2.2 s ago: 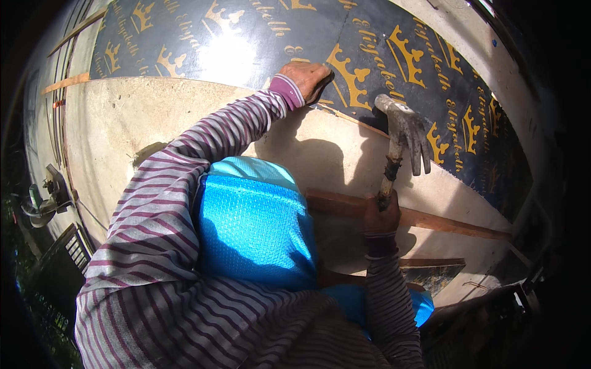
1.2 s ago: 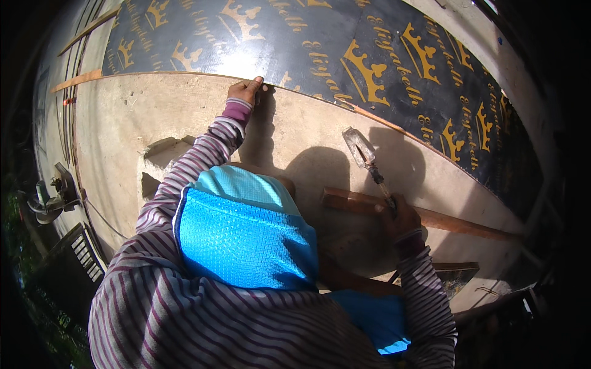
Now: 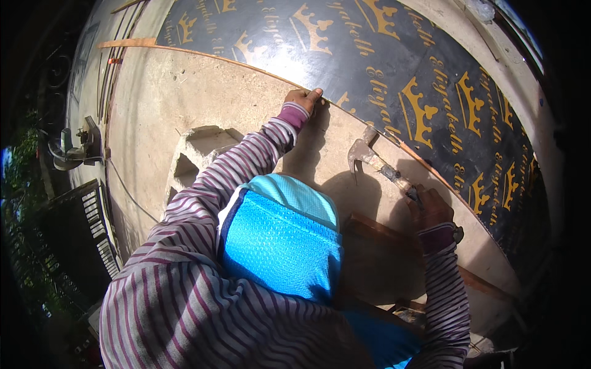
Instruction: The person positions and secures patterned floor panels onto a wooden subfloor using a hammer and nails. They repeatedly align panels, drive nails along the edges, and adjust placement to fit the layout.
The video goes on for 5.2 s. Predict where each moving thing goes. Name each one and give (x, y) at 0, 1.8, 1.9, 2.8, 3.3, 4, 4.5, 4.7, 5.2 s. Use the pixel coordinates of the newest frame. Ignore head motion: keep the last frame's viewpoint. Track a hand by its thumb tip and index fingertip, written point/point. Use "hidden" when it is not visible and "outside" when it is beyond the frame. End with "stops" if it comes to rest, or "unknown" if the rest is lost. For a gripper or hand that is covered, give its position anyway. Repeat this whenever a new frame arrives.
claw hammer with wooden handle: (386, 170) (422, 191) (421, 186) (424, 180) (421, 183) (383, 193) (365, 177) (366, 173) (355, 164)
small metal nail: hidden hidden hidden (325, 72) (319, 70) (316, 139) (325, 144) stops
left hand: (320, 89)/(319, 103) (376, 101)/(381, 88) (377, 100)/(381, 87) (325, 75)/(325, 71) (312, 75)/(311, 72) (312, 139)/(310, 131) (318, 140)/(311, 137) stops
right hand: (413, 203)/(421, 186) (420, 217)/(418, 219) (417, 216)/(417, 217) (418, 215)/(409, 221) (416, 217)/(407, 223) (388, 227)/(386, 232) (374, 210)/(375, 212) (377, 205)/(380, 206) (365, 196)/(370, 194)

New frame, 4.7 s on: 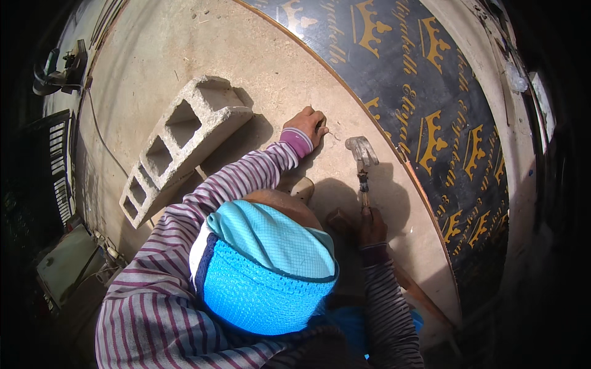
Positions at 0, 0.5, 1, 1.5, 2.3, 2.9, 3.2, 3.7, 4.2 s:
right hand: (365, 209)/(366, 210) (358, 197)/(361, 197) (360, 200)/(363, 199) (360, 203)/(363, 203) (363, 198)/(366, 197) (363, 209)/(364, 206) (362, 204)/(363, 201) stops

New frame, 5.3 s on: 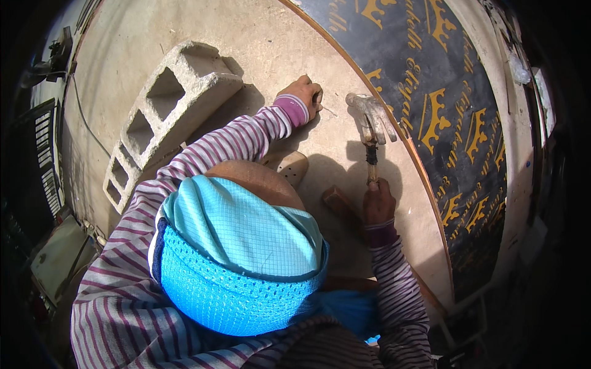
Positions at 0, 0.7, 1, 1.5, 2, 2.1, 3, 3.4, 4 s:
claw hammer with wooden handle: (371, 149) (361, 152) (350, 153) (359, 167) (381, 167) (380, 161) (358, 39) (378, 44) (354, 52)
small metal nail: (328, 110) (328, 114) (323, 107) (322, 67) (319, 22) (319, 6) (328, 19) hidden hidden
left hand: (318, 107)/(317, 99) (319, 106)/(314, 101) (319, 106)/(316, 95) (319, 111)/(325, 102) (315, 30)/(318, 23) (316, 14)/(317, 8) (324, 26)/(326, 16) (299, 5)/outside (304, 3)/(276, 5)
right hand: (370, 184)/(370, 181) (365, 188)/(365, 187) (355, 183)/(358, 181) (364, 196)/(366, 195) (379, 202)/(375, 203) (378, 198)/(372, 199) (366, 88)/(373, 94) (375, 95)/(370, 105) (371, 86)/(371, 95)

